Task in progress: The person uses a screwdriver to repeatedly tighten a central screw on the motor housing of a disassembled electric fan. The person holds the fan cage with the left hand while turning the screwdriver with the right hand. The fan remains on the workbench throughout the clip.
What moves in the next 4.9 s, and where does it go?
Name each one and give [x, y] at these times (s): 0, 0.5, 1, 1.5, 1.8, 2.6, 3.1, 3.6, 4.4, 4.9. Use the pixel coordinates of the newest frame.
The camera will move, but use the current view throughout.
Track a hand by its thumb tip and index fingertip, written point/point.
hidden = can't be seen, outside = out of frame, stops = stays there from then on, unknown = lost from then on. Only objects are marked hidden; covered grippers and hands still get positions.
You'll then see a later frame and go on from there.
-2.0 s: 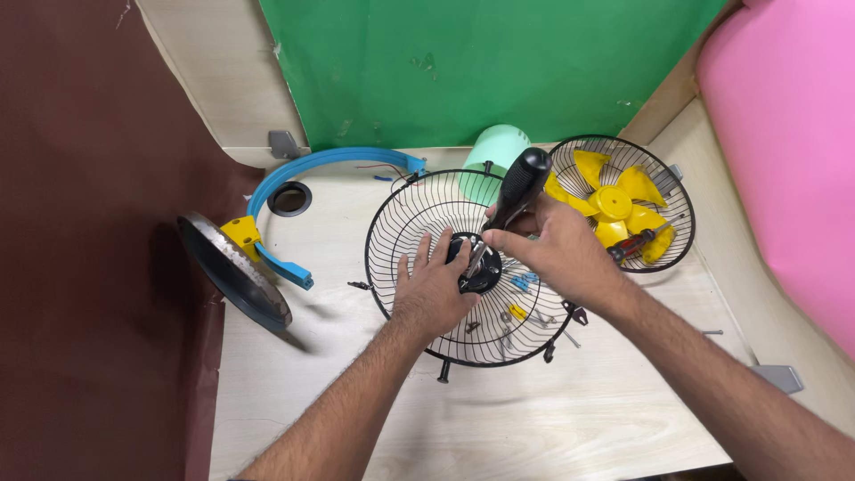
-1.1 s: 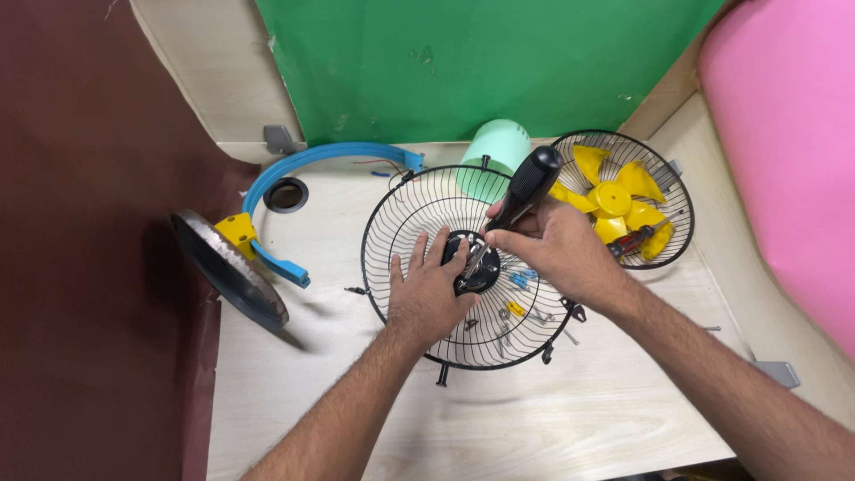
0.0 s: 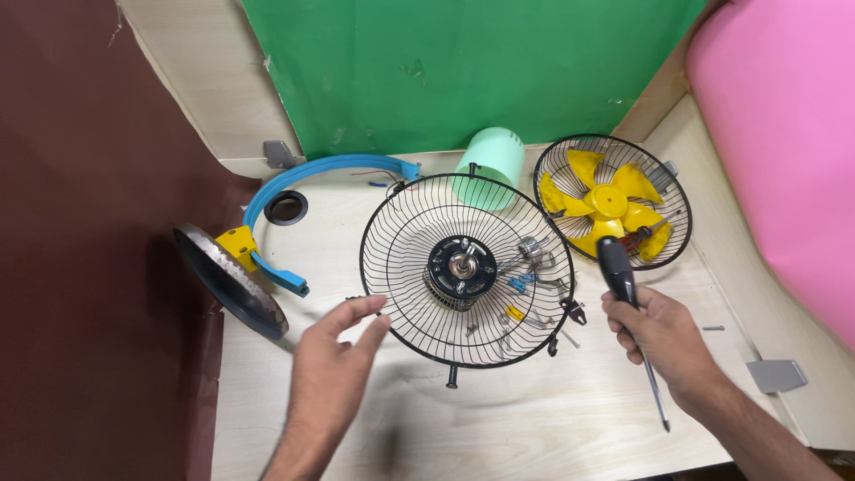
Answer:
black-handled screwdriver: [632, 314] [615, 238] [525, 183] [496, 183] [481, 183] [483, 170] [463, 182] [472, 180] [475, 184] [483, 185]
left hand: [389, 321]/[386, 302] [489, 316]/[462, 275] [480, 299]/[455, 242] stops
right hand: [606, 302]/[606, 310] [600, 234]/[596, 227] [507, 192]/[513, 175] [480, 206]/[483, 188] [469, 212]/[464, 196] [469, 205]/[462, 183] [449, 216]/[466, 192] [464, 217]/[462, 197] [468, 215]/[479, 196] [472, 219]/[460, 202]

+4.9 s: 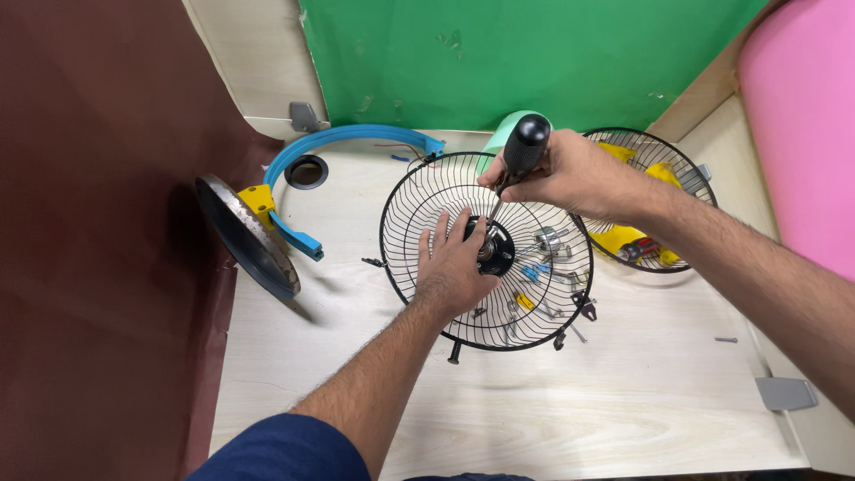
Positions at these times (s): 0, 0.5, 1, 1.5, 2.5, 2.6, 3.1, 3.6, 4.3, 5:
black-handled screwdriver: [516, 163] [520, 159] [519, 158] [599, 189] [569, 205] [568, 203] [565, 193] [562, 192] [548, 191] [551, 194]
left hand: [493, 285]/[481, 221] [494, 285]/[480, 220] [495, 284]/[480, 219] [487, 282]/[468, 231] [492, 286]/[482, 231] [493, 286]/[483, 235] stops
right hand: [501, 198]/[489, 180] [491, 196]/[499, 180] [495, 195]/[520, 177] [557, 202]/[564, 196] [540, 219]/[544, 211] [538, 218]/[542, 210] [536, 212]/[539, 204] [531, 212]/[534, 205] [520, 227]/[532, 213] [524, 227]/[521, 210]

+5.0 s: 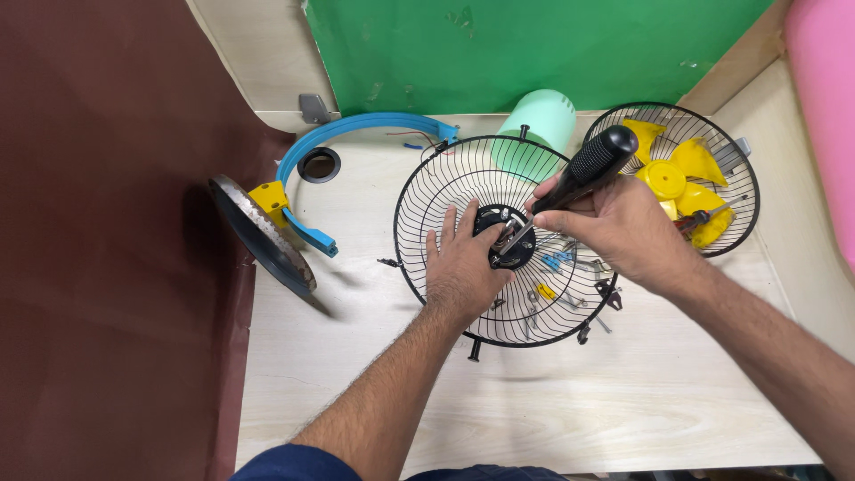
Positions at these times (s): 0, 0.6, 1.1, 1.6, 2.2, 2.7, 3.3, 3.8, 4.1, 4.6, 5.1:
black-handled screwdriver: [572, 183] [596, 129] [565, 144] [559, 139] [528, 148] [522, 134] [530, 129] [544, 148] [530, 150] [541, 133] [530, 136]
right hand: [543, 220]/[540, 201] [559, 162]/[562, 144] [539, 175]/[542, 159] [533, 171]/[539, 152] [514, 187]/[505, 169] [502, 176]/[493, 157] [510, 166]/[532, 142] [527, 193]/[520, 175] [516, 190]/[513, 172] [514, 174]/[512, 153] [512, 181]/[521, 160]

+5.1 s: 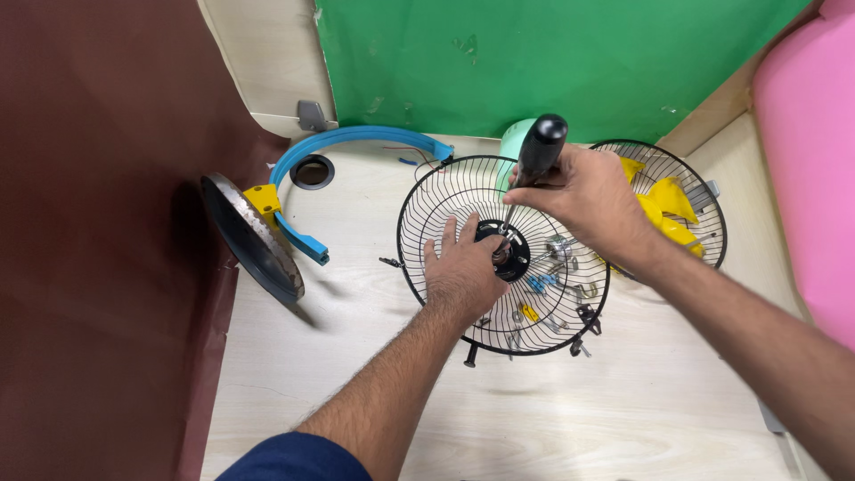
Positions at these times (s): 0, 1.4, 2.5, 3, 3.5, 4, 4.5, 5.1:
black-handled screwdriver: [532, 163] [555, 170] [533, 153] [539, 151] [554, 162] [585, 158] [551, 168] [541, 167]
left hand: [504, 291]/[497, 242] [506, 296]/[498, 245] [500, 275]/[497, 230] [503, 282]/[498, 235] [503, 282]/[498, 234] [507, 281]/[497, 233] [504, 281]/[498, 216] [504, 278]/[499, 221]
right hand: [512, 204]/[521, 184] [536, 204]/[529, 180] [522, 181]/[514, 163] [518, 178]/[539, 155] [532, 189]/[529, 177] [541, 179]/[558, 172] [523, 200]/[528, 188] [526, 198]/[512, 182]

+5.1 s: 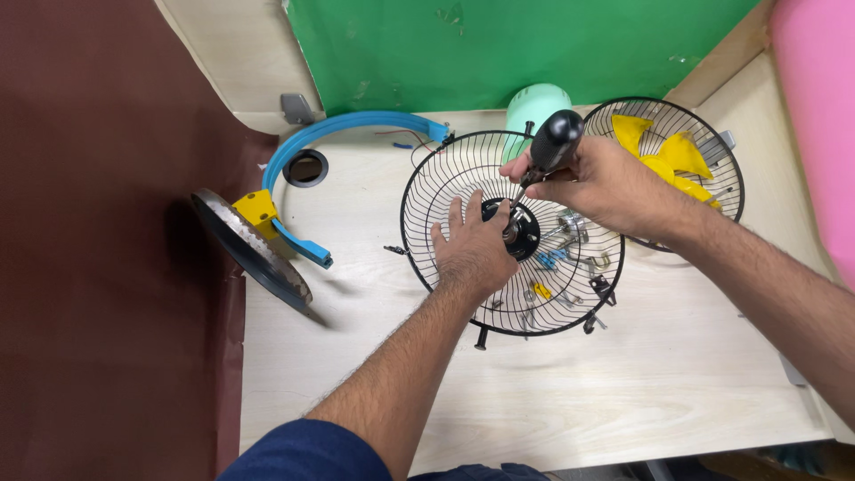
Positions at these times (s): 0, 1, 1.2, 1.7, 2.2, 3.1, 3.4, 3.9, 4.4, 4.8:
black-handled screwdriver: [544, 155] [521, 158] [522, 148] [524, 151] [534, 141] [539, 145] [530, 138] [528, 154] [527, 170] [564, 134]
right hand: [530, 190]/[514, 173] [507, 189]/[508, 167] [500, 176]/[520, 158] [515, 188]/[501, 172] [512, 177]/[528, 156] [508, 183]/[503, 159] [520, 181]/[509, 157] [507, 193]/[501, 170] [516, 199]/[508, 176] [536, 173]/[541, 158]

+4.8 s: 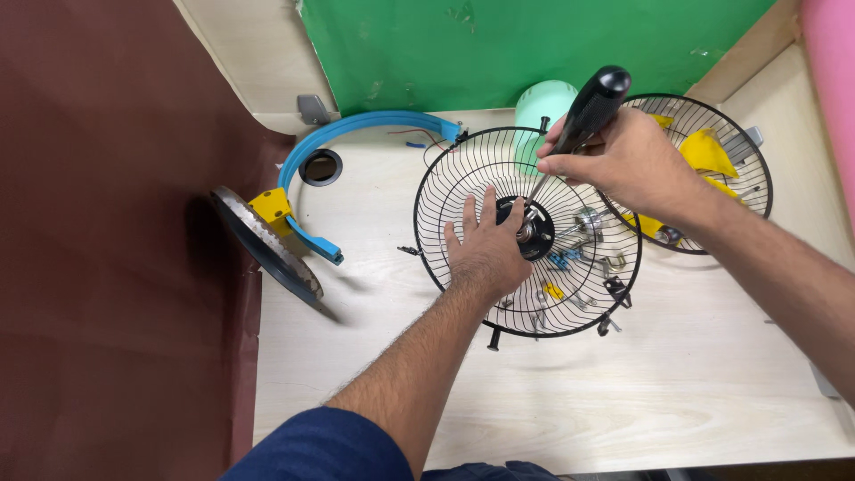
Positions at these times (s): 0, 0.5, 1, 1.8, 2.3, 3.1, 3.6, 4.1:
black-handled screwdriver: [574, 131] [551, 141] [573, 135] [568, 146] [583, 153] [574, 144] [582, 153] [695, 127]
right hand: [545, 170]/[551, 155] [546, 175]/[539, 154] [544, 167]/[553, 148] [537, 174]/[558, 158] [552, 189]/[543, 171] [544, 184]/[544, 160] [558, 192]/[557, 172] [644, 139]/[648, 135]

